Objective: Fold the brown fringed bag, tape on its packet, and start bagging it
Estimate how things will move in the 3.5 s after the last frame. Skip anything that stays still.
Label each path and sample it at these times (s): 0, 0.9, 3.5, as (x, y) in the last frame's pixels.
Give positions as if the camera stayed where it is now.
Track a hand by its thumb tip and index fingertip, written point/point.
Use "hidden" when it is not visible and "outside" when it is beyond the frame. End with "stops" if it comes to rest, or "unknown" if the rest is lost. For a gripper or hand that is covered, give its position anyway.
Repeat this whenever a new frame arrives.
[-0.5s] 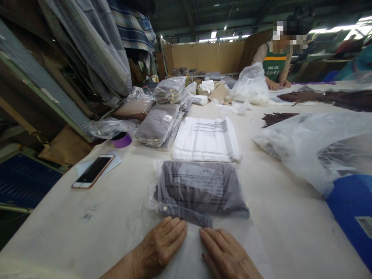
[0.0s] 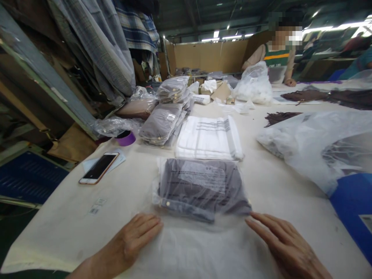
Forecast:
brown bag packed in clear plastic: (201, 190) (199, 206) (202, 204)
left hand: (146, 234)/(164, 226) (145, 204)/(146, 207) (191, 212)/(197, 194)
right hand: (264, 240)/(242, 225) (258, 227)/(256, 241) (299, 257)/(301, 268)

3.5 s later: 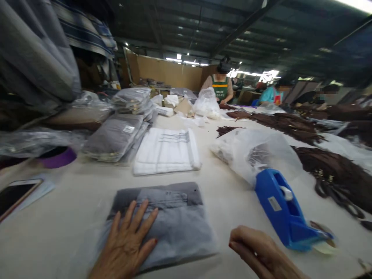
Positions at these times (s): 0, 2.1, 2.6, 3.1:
brown bag packed in clear plastic: (160, 223) (158, 211) (158, 211) (146, 224)
piece of clear tape: hidden hidden (313, 247) (124, 240)
right hand: (232, 247)/(234, 255) (342, 231)/(328, 231) (315, 256)/(308, 258) (129, 233)/(138, 240)

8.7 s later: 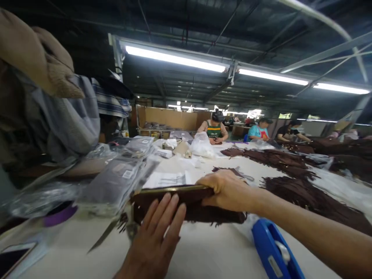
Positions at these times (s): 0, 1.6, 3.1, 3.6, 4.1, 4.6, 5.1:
brown fringed bag: (186, 205) (161, 253) outside outside outside outside outside
left hand: (167, 236)/(179, 213) (108, 239)/(114, 243) outside outside outside/(182, 270) outside/(171, 270) outside
right hand: (205, 203)/(203, 197) (208, 234)/(203, 233) unknown

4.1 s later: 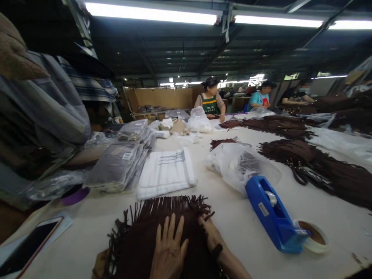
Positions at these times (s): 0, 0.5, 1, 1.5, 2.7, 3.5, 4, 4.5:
brown fringed bag: (166, 240) (160, 245) (164, 244) (165, 244) (163, 248) (163, 242) (148, 240) (169, 233)
left hand: (182, 238)/(184, 218) (175, 237)/(176, 219) (95, 262)/(107, 238) (105, 253)/(99, 257) outside outside (104, 254)/(129, 239) (151, 252)/(146, 226)
right hand: (195, 220)/(198, 209) (179, 235)/(181, 218) (182, 239)/(180, 223) (182, 239)/(180, 224) (182, 240)/(181, 226) (189, 237)/(185, 225) unknown

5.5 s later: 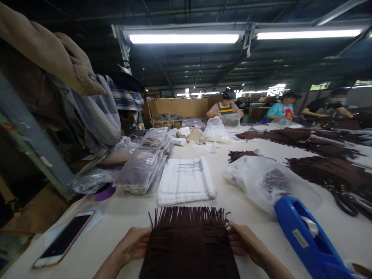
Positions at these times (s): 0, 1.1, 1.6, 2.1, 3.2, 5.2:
brown fringed bag: (189, 246) (192, 255) (196, 271) (198, 268) (206, 268) (191, 274)
left hand: (158, 227)/(156, 239) (183, 250)/(194, 231) outside/(151, 263) outside outside unknown
right hand: (225, 222)/(226, 235) (203, 247)/(190, 241) outside outside unknown

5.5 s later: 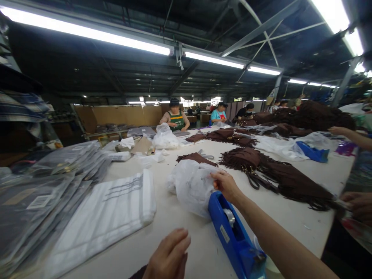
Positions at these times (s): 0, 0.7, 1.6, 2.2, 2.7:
right hand: (210, 171)/(213, 176) outside outside outside outside

